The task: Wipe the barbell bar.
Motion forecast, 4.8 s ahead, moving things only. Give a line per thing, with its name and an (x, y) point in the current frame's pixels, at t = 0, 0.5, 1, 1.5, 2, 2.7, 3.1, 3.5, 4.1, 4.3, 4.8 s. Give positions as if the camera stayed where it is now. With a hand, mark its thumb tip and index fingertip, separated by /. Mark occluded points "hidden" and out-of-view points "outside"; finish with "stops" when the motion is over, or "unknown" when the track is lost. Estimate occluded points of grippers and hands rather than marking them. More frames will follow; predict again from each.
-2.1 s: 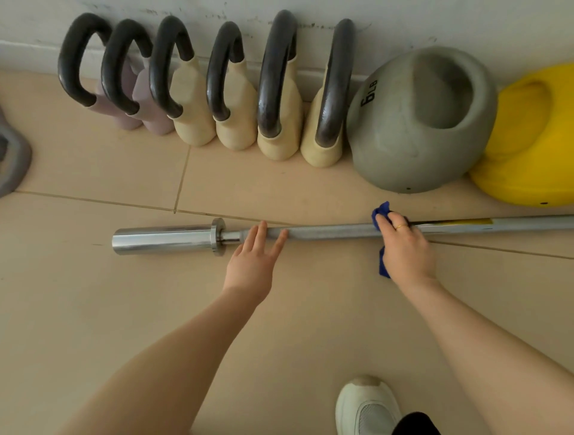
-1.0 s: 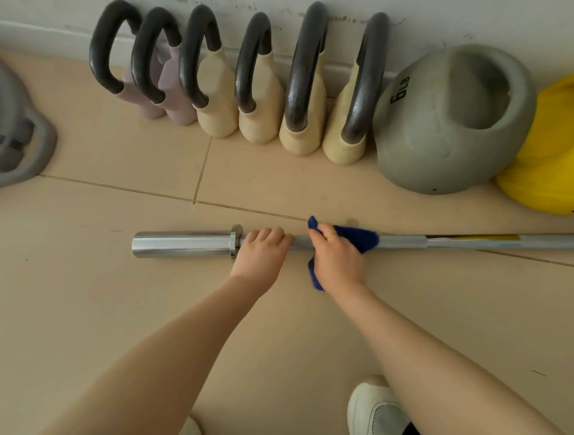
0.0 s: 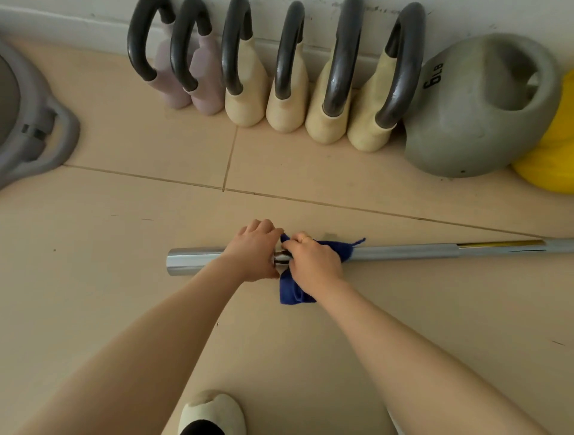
steel barbell bar: (500, 248) (504, 270) (505, 273) (503, 249) (498, 234) (495, 217) (496, 215) (500, 212) (505, 214) stops
blue towel: (307, 265) (332, 288) (348, 286) (369, 255) (353, 238) (329, 226) (353, 222) (400, 215) (423, 226) (440, 211) (400, 214)
left hand: (282, 269)/(284, 224) (283, 293)/(284, 252) (284, 293)/(284, 245) (275, 240)/(270, 226) (273, 260)/(276, 221) (270, 233)/(273, 202) (264, 261)/(273, 229) (272, 230)/(288, 202) (323, 244)/(347, 208) (321, 242)/(346, 205) (303, 235)/(311, 202)
right hand: (297, 254)/(288, 244) (323, 263)/(315, 261) (344, 264)/(339, 261) (367, 249)/(360, 233) (350, 255)/(342, 233) (305, 239)/(293, 218) (331, 230)/(323, 213) (386, 226)/(375, 204) (418, 224)/(402, 202) (423, 222)/(412, 196) (378, 220)/(363, 204)

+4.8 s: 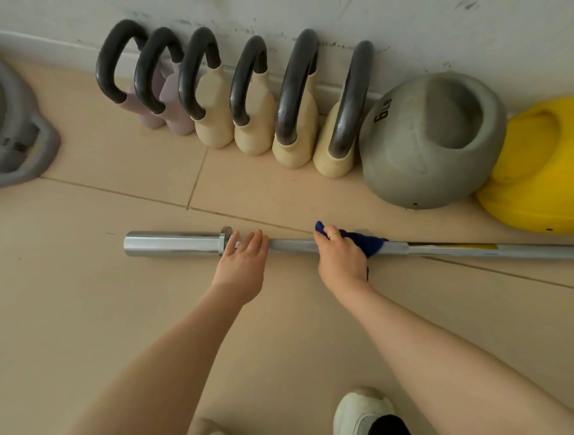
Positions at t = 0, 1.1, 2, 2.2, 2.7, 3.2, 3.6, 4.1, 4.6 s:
steel barbell bar: (453, 249) (436, 245) (439, 246) (441, 247) (451, 246) (457, 250) (455, 262) (444, 263) (446, 271)
blue towel: (353, 243) (289, 257) (336, 254) (310, 245) (363, 243) (401, 256) (440, 275) (498, 266) (509, 276)
left hand: (254, 259)/(266, 226) (228, 279)/(238, 243) (230, 247)/(247, 219) (259, 276)/(279, 249) (284, 257)/(309, 226) (287, 262)/(296, 248) (280, 280)/(292, 265) (463, 269)/(460, 264) (447, 304)/(463, 292)
right hand: (331, 248)/(319, 230) (285, 249)/(277, 232) (333, 256)/(334, 231) (291, 260)/(287, 242) (356, 276)/(347, 245) (409, 278)/(402, 247) (445, 274)/(429, 249) (491, 271)/(481, 252) (513, 283)/(500, 266)

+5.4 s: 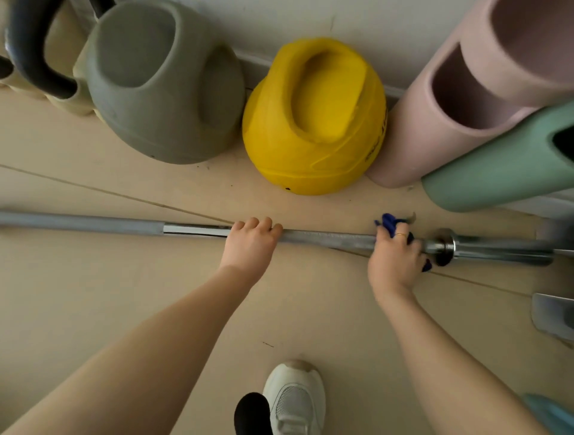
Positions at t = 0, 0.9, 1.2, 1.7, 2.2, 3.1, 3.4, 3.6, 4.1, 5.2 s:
steel barbell bar: (213, 231) (212, 231) (212, 240) (208, 269) (208, 275) (210, 255) (211, 246) (211, 245) (212, 237) (206, 285)
blue towel: (396, 233) (360, 224) (296, 229) (285, 267) (319, 281) (344, 269) (288, 251) (328, 249) (356, 243) (349, 296)
left hand: (246, 264)/(264, 247) (257, 229)/(267, 217) (257, 242)/(268, 221) (247, 271)/(248, 258) (243, 275)/(244, 265) (239, 258)/(239, 252) (239, 279)/(238, 261) (222, 279)/(233, 264) (238, 237)/(246, 228) (250, 284)/(257, 277)
right hand: (391, 250)/(387, 236) (360, 251)/(356, 234) (297, 261)/(292, 245) (279, 284)/(280, 272) (316, 292)/(319, 285) (343, 264)/(350, 258) (273, 268)/(276, 257) (330, 261)/(333, 251) (359, 253)/(362, 244) (354, 305)/(355, 294)

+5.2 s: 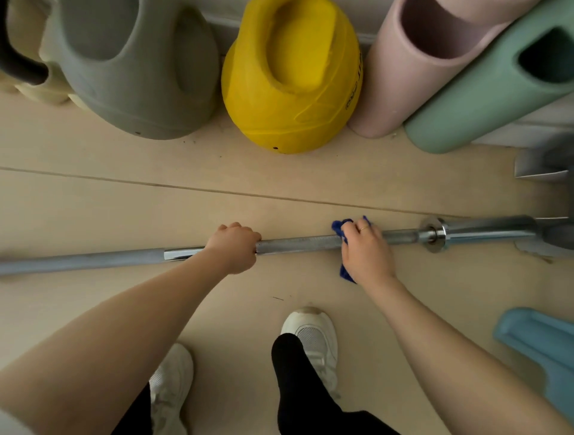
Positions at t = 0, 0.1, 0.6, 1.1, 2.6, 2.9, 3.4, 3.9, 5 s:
steel barbell bar: (212, 251) (211, 258) (213, 273) (213, 280) (211, 248) (209, 241) (210, 234) (209, 220) (212, 195)
blue towel: (346, 244) (359, 255) (355, 272) (310, 280) (331, 230) (293, 233) (315, 221) (353, 206) (342, 193)
left hand: (252, 245)/(258, 240) (249, 249)/(258, 246) (251, 268)/(253, 257) (248, 273)/(251, 260) (234, 250)/(249, 234) (243, 267)/(253, 243) (239, 257)/(252, 236) (237, 222)/(262, 198) (263, 205)/(281, 193)
right hand: (352, 251)/(351, 241) (366, 252)/(365, 242) (353, 264)/(346, 248) (299, 266)/(303, 259) (315, 252)/(324, 241) (302, 263)/(297, 230) (321, 238)/(319, 220) (353, 223)/(355, 197) (330, 211)/(331, 186)

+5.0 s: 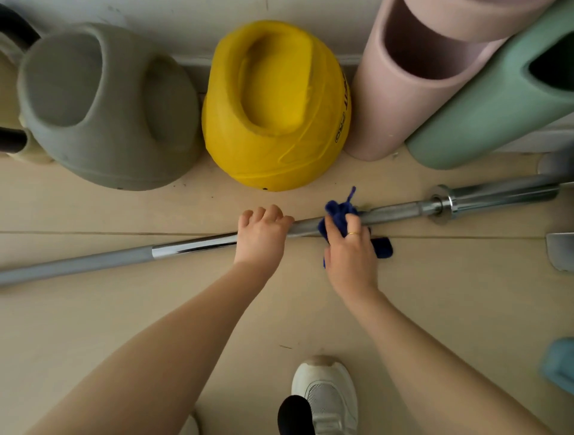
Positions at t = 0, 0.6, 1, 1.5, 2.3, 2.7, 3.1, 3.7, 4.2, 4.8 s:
steel barbell bar: (205, 243) (195, 243) (193, 232) (194, 230) (202, 253) (205, 273) (203, 280) (200, 295) (201, 302) (178, 306)
blue towel: (345, 226) (269, 235) (269, 217) (306, 213) (390, 217) (385, 235) (346, 249) (271, 283) (304, 276) (242, 289)
left hand: (261, 248)/(278, 231) (236, 261)/(243, 245) (239, 219)/(248, 215) (235, 221)/(246, 203) (270, 239)/(288, 219) (256, 294)/(278, 267) (265, 267)/(277, 240) (243, 284)/(249, 263) (237, 300)/(234, 254) (156, 306)/(158, 288)
right hand: (333, 246)/(332, 219) (269, 246)/(260, 233) (257, 236)/(252, 222) (310, 235)/(297, 210) (379, 225)/(375, 221) (379, 244)/(376, 240) (329, 250)/(329, 241) (269, 289)/(268, 275) (304, 289)/(304, 288) (230, 288)/(238, 274)

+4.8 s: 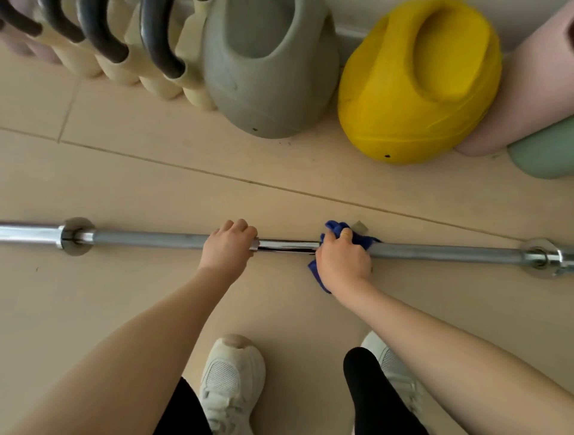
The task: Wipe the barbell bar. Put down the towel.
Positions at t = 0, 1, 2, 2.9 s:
steel barbell bar: (289, 246) (302, 247) stops
blue towel: (335, 247) (391, 225) outside hidden
left hand: (253, 246)/(254, 231) (405, 190)/(408, 174) outside unknown
right hand: (327, 243)/(332, 233) (403, 182)/(386, 170) outside unknown

